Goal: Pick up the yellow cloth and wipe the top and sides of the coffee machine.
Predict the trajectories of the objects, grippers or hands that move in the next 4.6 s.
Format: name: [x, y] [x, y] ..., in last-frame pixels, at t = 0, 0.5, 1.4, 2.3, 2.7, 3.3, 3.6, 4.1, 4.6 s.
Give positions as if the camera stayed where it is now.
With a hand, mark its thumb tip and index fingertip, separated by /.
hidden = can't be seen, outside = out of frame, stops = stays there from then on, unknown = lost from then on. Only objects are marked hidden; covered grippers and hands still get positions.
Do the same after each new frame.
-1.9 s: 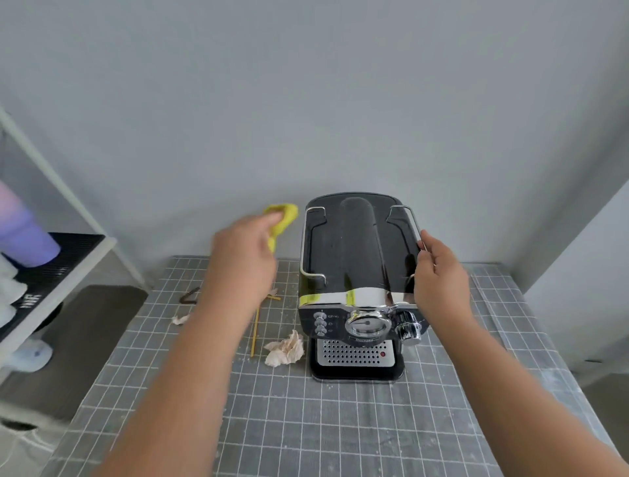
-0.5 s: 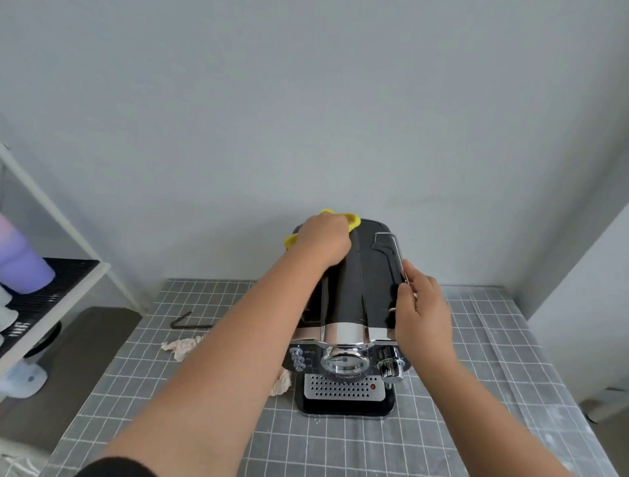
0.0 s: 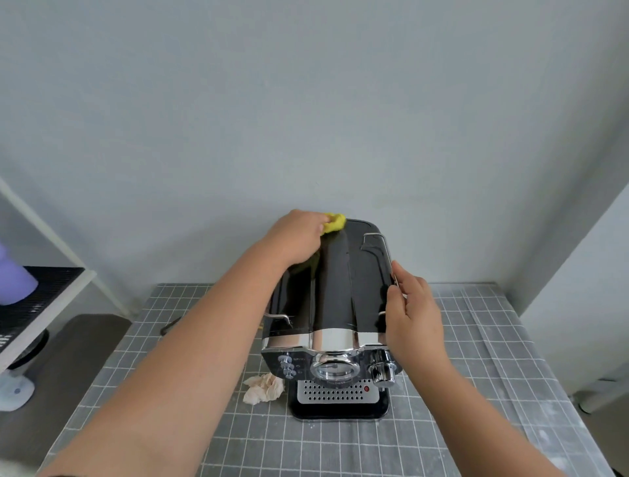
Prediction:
yellow cloth: [332, 223] [348, 235] [332, 334] [369, 257] [371, 279] [360, 305] [356, 337] outside outside
left hand: [317, 226]/[328, 221] [328, 239]/[351, 242] [330, 354]/[374, 332] [360, 267]/[387, 254] [363, 285]/[386, 290] [344, 303]/[371, 307] [340, 344]/[371, 353] [279, 452]/[297, 419] outside/[274, 449]
right hand: [398, 286]/[394, 260] [398, 286]/[394, 260] [399, 284]/[395, 261] [402, 289]/[395, 262] [403, 289]/[397, 262] [402, 290]/[395, 264] [403, 290]/[396, 263] [398, 343]/[392, 314] outside/[307, 472]

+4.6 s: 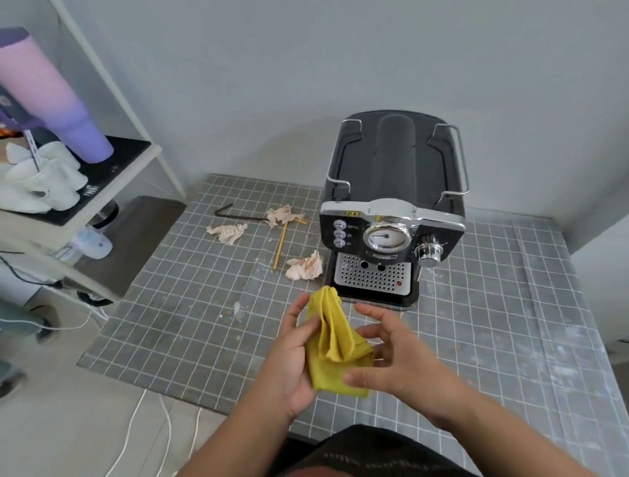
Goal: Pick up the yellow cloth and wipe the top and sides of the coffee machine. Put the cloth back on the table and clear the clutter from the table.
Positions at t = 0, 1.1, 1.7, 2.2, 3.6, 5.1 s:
yellow cloth: [335, 344] [238, 330] [319, 209] [347, 324] [333, 342] [333, 342]
crumpled tissue: [305, 267] [305, 267] [305, 267] [305, 267] [303, 238] [311, 247]
crumpled tissue: [282, 215] [282, 215] [282, 215] [282, 215] [282, 215] [302, 213]
black bent straw: [239, 216] [239, 216] [239, 216] [239, 216] [239, 216] [274, 209]
left hand: [325, 315]/[320, 294] [216, 332]/[216, 309] [285, 196]/[286, 162] [318, 306]/[329, 283] [225, 228]/[232, 225] [263, 222]/[271, 213]
right hand: [340, 382]/[349, 309] [248, 298]/[241, 299] [349, 184]/[339, 181] [374, 310]/[370, 307] [299, 237]/[294, 224] [297, 210]/[297, 218]

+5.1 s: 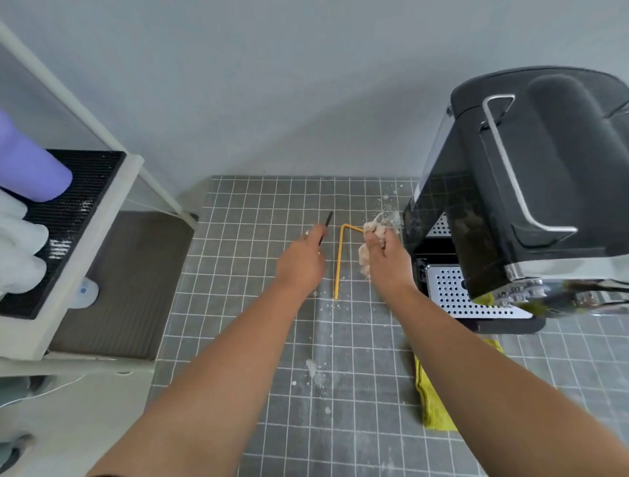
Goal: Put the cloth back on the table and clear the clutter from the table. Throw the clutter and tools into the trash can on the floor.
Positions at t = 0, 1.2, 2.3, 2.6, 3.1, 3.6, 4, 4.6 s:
crumpled tissue: hidden outside [502, 471] stops
crumpled tissue: [366, 258] outside outside stops
crumpled tissue: [375, 231] outside hidden hidden hidden hidden hidden hidden
black bent straw: [325, 226] [327, 272] [327, 272] [327, 272] [327, 272] [334, 263] [317, 253] [309, 259]
left hand: [316, 247]/[322, 233] outside outside outside [323, 327]/[326, 322] [323, 298]/[330, 285] [319, 285]/[316, 283] [312, 293]/[292, 280]
right hand: [370, 230]/[368, 239] outside outside outside [400, 360]/[388, 360] [347, 278]/[346, 283] [336, 273]/[345, 274] [335, 288]/[346, 289]

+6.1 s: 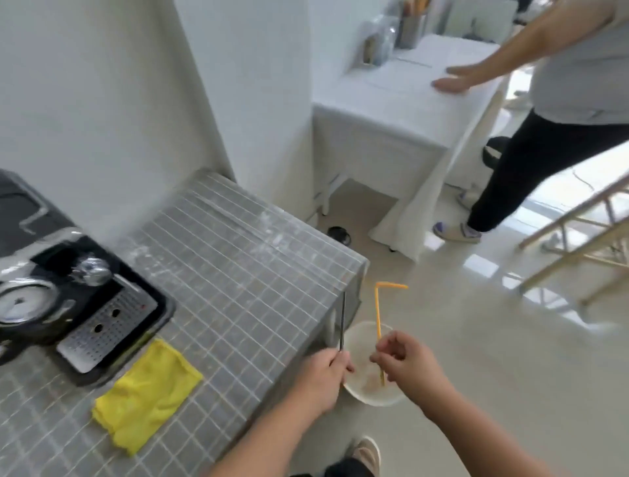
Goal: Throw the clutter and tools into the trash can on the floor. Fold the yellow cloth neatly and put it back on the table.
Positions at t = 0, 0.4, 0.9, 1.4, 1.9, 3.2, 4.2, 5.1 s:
crumpled tissue: hidden [431, 359] [431, 359] [431, 359] [432, 360] [414, 328] hidden hidden
black bent straw: [342, 323] [394, 342] [395, 348] [395, 348] [395, 348] [395, 348] hidden hidden
orange bent straw: [378, 323] [413, 363] [371, 347] [371, 347] [371, 347] [371, 347] hidden hidden
left hand: [345, 350]/[354, 374] [385, 349]/[384, 364] [366, 340]/[361, 347] [346, 343]/[347, 338] [351, 335]/[352, 334] [357, 331]/[360, 329] [326, 413]/[329, 400] [126, 433]/[116, 436]
right hand: [376, 364]/[379, 358] [421, 384]/[416, 376] [398, 360]/[396, 357] [430, 361]/[426, 356] [434, 369]/[432, 366] [417, 345]/[412, 342] [342, 374]/[328, 372] [175, 380]/[187, 369]

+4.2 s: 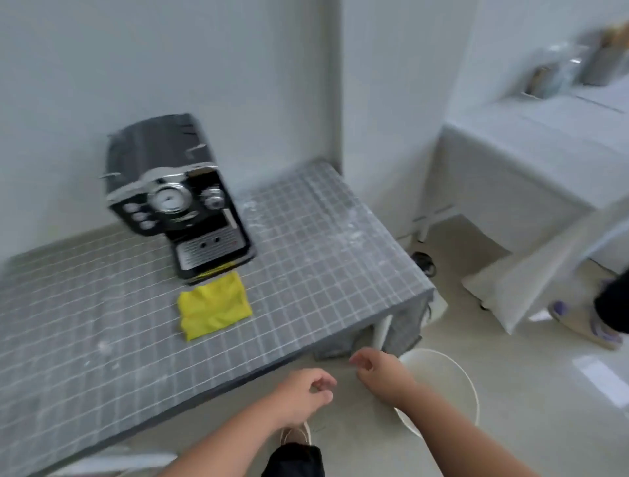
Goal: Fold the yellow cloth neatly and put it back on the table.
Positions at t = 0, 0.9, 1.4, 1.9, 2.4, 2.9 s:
yellow cloth: [213, 306] [235, 307] [230, 306] [139, 346] [23, 371] [55, 415]
left hand: [330, 395]/[338, 387] [194, 318]/[188, 319] [188, 312]/[181, 308] [62, 361]/[75, 346] outside outside
right hand: [360, 373]/[350, 365] [236, 303]/[247, 302] [232, 303]/[233, 298] [132, 321]/[132, 322] [9, 358]/[12, 339] [18, 425]/[29, 395]

